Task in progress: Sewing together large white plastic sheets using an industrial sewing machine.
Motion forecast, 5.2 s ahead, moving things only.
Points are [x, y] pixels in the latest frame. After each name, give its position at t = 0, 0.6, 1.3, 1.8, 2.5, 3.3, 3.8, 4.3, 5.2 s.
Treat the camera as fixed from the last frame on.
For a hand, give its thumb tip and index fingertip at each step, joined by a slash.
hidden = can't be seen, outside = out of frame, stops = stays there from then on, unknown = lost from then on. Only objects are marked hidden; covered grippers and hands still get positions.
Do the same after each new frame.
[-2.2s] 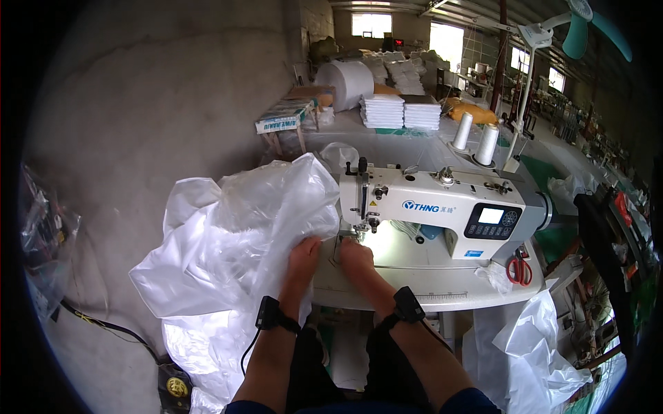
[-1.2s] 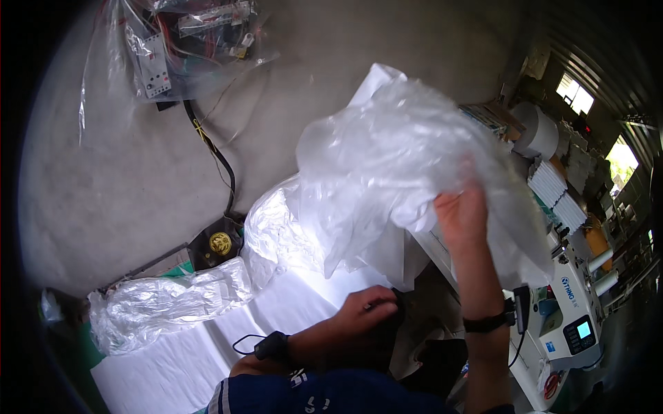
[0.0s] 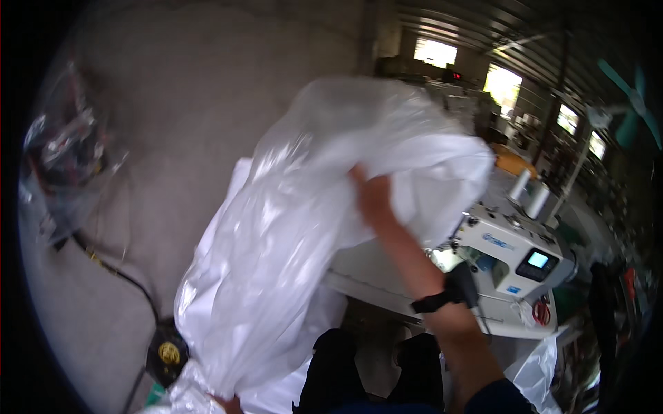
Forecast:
white sewn bag with clear liner: [306, 207] [286, 323] hidden hidden hidden hidden hidden hidden hidden
large white woven plastic sheet: hidden [69, 251] [215, 272] [295, 279] [299, 254] [313, 297] [310, 306] [297, 302] [310, 303]
left hand: [209, 384]/[214, 374] [193, 256]/[205, 227] [264, 286]/[268, 284] [317, 253]/[318, 242] [304, 233]/[309, 223] [357, 293]/[358, 276] [289, 235]/[280, 223] [278, 195]/[281, 186] [387, 277]/[399, 267]
right hand: [340, 176]/[350, 165] [273, 397]/[269, 396] [313, 337]/[313, 335] [335, 331]/[333, 319] [336, 368]/[329, 370] [333, 374]/[327, 375] [372, 364]/[364, 359] [324, 374]/[317, 375] [352, 357]/[345, 355]

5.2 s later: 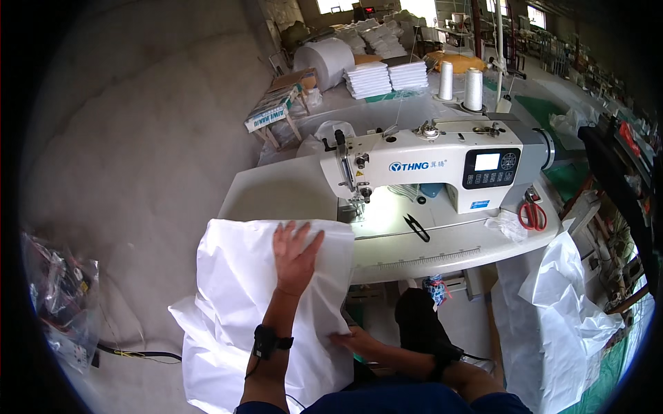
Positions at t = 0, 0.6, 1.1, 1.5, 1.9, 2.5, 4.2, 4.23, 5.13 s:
large white woven plastic sheet: [264, 305] [264, 307] [256, 304] [272, 309] [274, 258] [277, 253] [248, 330] [252, 328] [193, 309]
smaller white woven plastic sheet: [565, 290] [565, 290] [565, 290] [565, 290] [565, 290] [568, 298] [527, 188] [536, 187] [258, 236]
left hand: [317, 252]/[322, 238] [331, 239]/[326, 225] [336, 234]/[335, 218] [334, 240]/[333, 222] [326, 242]/[323, 223] [317, 237]/[314, 222] [327, 246]/[312, 231] [325, 253]/[308, 240] [157, 397]/[159, 388]
right hand: [331, 339]/[329, 337] [329, 340]/[325, 337] [345, 299]/[337, 296] [381, 368]/[376, 370] [531, 326]/[558, 295] [552, 318]/[556, 315] [640, 169]/[625, 155] unknown

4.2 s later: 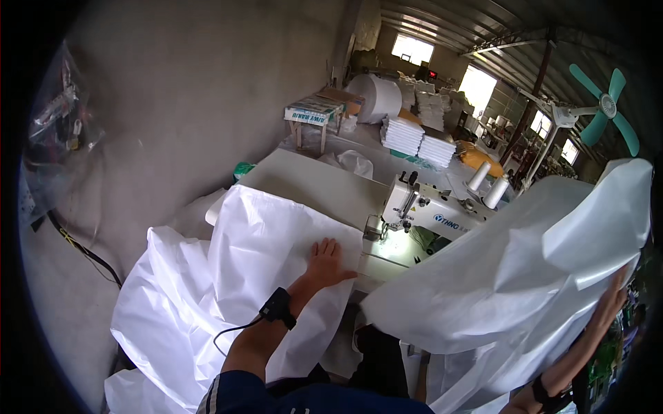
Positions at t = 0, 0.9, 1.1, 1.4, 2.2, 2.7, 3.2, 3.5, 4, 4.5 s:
large white woven plastic sheet: [238, 290] [199, 242] [199, 242] [199, 242] [199, 242] [199, 242] [199, 242] [199, 242] [243, 230] [254, 239]
smaller white woven plastic sheet: [523, 274] [299, 216] [305, 231] [280, 212] [278, 238] [280, 261] [277, 277] [288, 273] [292, 281] [315, 296]
translucent plastic liner: hidden [129, 261] [124, 265] [151, 252] [287, 264] [308, 287] [303, 297] [314, 290] [313, 295] [334, 310]
left hand: [349, 258]/[341, 241] [105, 305]/[109, 297] [110, 304]/[115, 297] [104, 299]/[110, 291] [362, 236]/[362, 225] [347, 258]/[347, 242] [338, 232]/[335, 227] [356, 232]/[353, 230] [361, 241]/[357, 237] [385, 250]/[383, 245]
right hand: [606, 280]/[600, 273] [311, 196]/[307, 182] [340, 241]/[346, 222] [287, 217]/[300, 220] [312, 323]/[310, 301] [316, 338]/[302, 337] [330, 347]/[320, 351] [330, 344]/[319, 346] [321, 361]/[321, 368] [388, 260]/[382, 267]

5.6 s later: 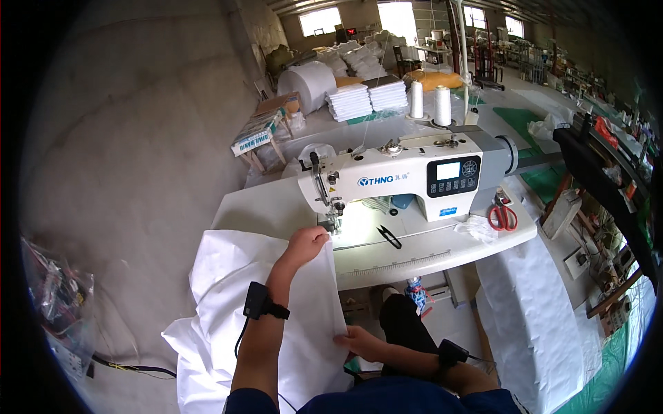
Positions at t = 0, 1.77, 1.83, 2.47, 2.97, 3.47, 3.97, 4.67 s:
large white woven plastic sheet: [218, 295] [228, 277] [228, 278] [222, 286] [223, 284] [225, 286] [218, 290] [211, 275]
smaller white woven plastic sheet: [275, 316] [278, 310] [278, 311] [272, 309] [272, 308] [272, 311] [268, 306] [257, 270]
translucent plastic liner: [295, 321] [302, 320] [301, 320] [297, 318] [296, 313] [296, 317] [293, 315] [275, 280]
left hand: [325, 233]/[322, 233] [337, 243]/[340, 234] [337, 243]/[340, 235] [344, 246]/[342, 241] [342, 244]/[341, 238] [342, 251]/[341, 242] [339, 243]/[338, 238] [271, 240]/[270, 230]
right hand: [335, 332]/[330, 328] [336, 255]/[338, 254] [336, 255]/[339, 253] [353, 250]/[351, 248] [349, 205]/[346, 209] [349, 206]/[347, 212] [356, 289]/[359, 284] [285, 359]/[284, 353]

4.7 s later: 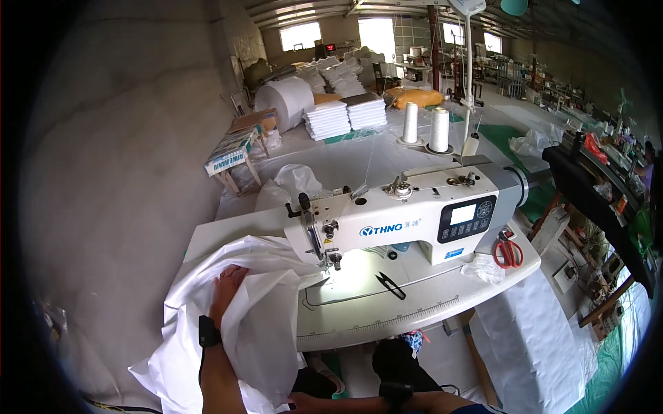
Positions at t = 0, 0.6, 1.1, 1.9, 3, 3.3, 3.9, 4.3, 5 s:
large white woven plastic sheet: [186, 331] [177, 357] [184, 403] outside [195, 404] [194, 412] outside [195, 404] [194, 391]
smaller white woven plastic sheet: [238, 321] [239, 342] [240, 371] [237, 382] [249, 373] [246, 376] [255, 385] [251, 377] [248, 370]
translucent plastic liner: [259, 331] [265, 359] [266, 379] [262, 406] [273, 382] [270, 384] [281, 390] [277, 382] [277, 374]
left hand: [251, 284]/[248, 271] [244, 312]/[241, 293] [285, 386]/[266, 370] outside [319, 410]/[316, 407] outside/[308, 410] outside [342, 396]/[337, 392] [343, 406]/[337, 407]
right hand: outside/[278, 408] outside outside [261, 413]/outside outside outside/[337, 395] [341, 405]/[343, 409] outside [336, 370]/[336, 365]

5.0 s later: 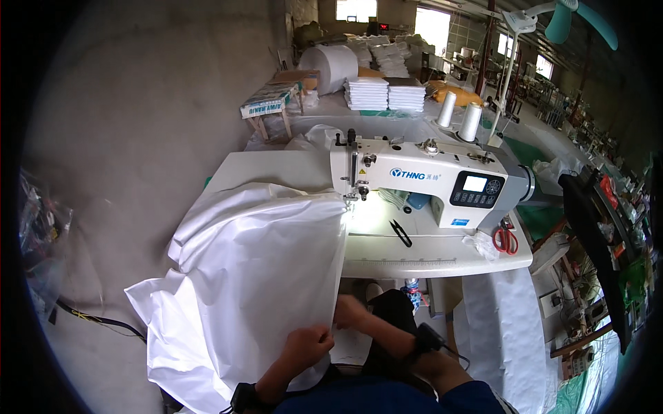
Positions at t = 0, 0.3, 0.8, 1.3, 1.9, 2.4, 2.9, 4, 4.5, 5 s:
large white woven plastic sheet: [197, 290] [202, 284] [202, 281] [203, 278] [207, 279] [198, 282] [206, 272] [205, 257] [192, 264] [191, 307]
smaller white woven plastic sheet: [254, 285] [260, 280] [263, 278] [270, 277] [262, 279] [261, 284] [272, 278] [280, 248] [268, 250] [265, 264]
translucent plastic liner: [280, 295] [291, 291] [294, 288] [295, 288] [292, 290] [292, 295] [300, 289] [303, 265] [287, 271] [288, 278]
left hand: [336, 337]/[328, 338] [354, 337]/[347, 338] [354, 332]/[347, 330] [296, 230]/[286, 216] [346, 235]/[353, 227] [346, 228]/[354, 222] [307, 242]/[301, 225] [277, 242]/[269, 226] [282, 228]/[277, 220] [246, 343]/[246, 333]
right hand: [334, 307]/[334, 304] [354, 228]/[362, 228] [360, 244]/[363, 242] [354, 243]/[358, 244] [349, 250]/[355, 239] [354, 241]/[358, 238] [355, 252]/[359, 237] [332, 338]/[331, 327] [287, 365]/[284, 362] [313, 368]/[329, 370]

